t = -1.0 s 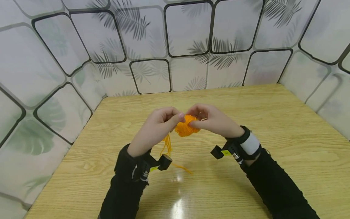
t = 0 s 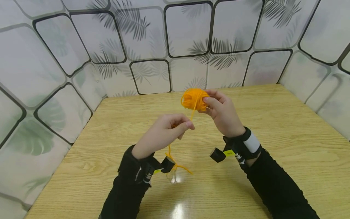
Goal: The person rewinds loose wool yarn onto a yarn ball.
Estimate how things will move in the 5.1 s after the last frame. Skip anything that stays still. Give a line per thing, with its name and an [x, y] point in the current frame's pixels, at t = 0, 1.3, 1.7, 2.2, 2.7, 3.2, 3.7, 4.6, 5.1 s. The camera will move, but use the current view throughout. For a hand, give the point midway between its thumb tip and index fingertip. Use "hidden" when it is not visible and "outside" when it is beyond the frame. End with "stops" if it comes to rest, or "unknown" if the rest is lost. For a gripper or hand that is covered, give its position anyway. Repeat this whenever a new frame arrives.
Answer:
orange yarn ball: [195, 100] [198, 138] [193, 139] [189, 128] [192, 107] [194, 107] [195, 128] [187, 127] [191, 113]
left hand: [192, 126] [185, 127] [185, 124] [185, 121] [192, 126] [194, 130] [187, 126] [182, 118] [188, 122]
right hand: [203, 95] [199, 126] [193, 130] [191, 120] [198, 101] [200, 100] [197, 118] [190, 119] [193, 107]

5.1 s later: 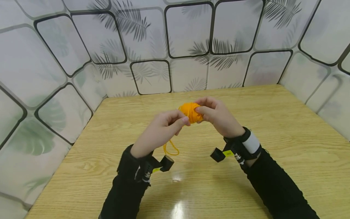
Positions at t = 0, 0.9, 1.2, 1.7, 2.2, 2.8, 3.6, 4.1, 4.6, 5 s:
orange yarn ball: [191, 113] [197, 105] [201, 107] [195, 129] [188, 128] [191, 114] [194, 104] [196, 113] [193, 127] [189, 128]
left hand: [188, 123] [194, 129] [189, 123] [182, 117] [181, 115] [187, 120] [199, 131] [193, 129] [182, 121] [179, 118]
right hand: [194, 107] [202, 98] [203, 99] [195, 119] [190, 120] [194, 107] [202, 97] [200, 105] [195, 117] [191, 119]

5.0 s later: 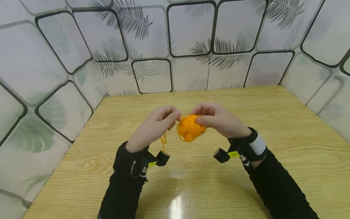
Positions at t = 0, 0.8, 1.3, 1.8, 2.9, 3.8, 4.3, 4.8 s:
orange yarn ball: [191, 128] [193, 110] [196, 104] [197, 106] [193, 132] [191, 115] [193, 106] [194, 106]
left hand: [180, 117] [188, 123] [196, 130] [198, 131] [183, 119] [187, 121] [197, 127] [196, 126]
right hand: [193, 119] [197, 103] [204, 97] [202, 98] [194, 121] [193, 108] [201, 100] [201, 99]

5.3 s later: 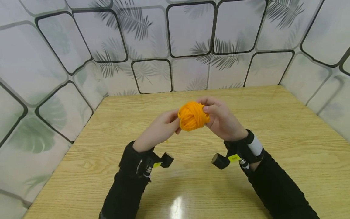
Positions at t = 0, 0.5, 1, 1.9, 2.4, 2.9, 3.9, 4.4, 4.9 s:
orange yarn ball: [193, 116] [190, 128] [189, 127] [189, 117] [190, 110] [192, 106] [189, 106] [185, 107] [185, 106]
left hand: [186, 120] [181, 117] [179, 116] [182, 121] [190, 123] [194, 124] [188, 112] [185, 110] [180, 103]
right hand: [198, 107] [192, 118] [191, 119] [193, 109] [197, 104] [201, 100] [198, 100] [194, 106] [194, 107]

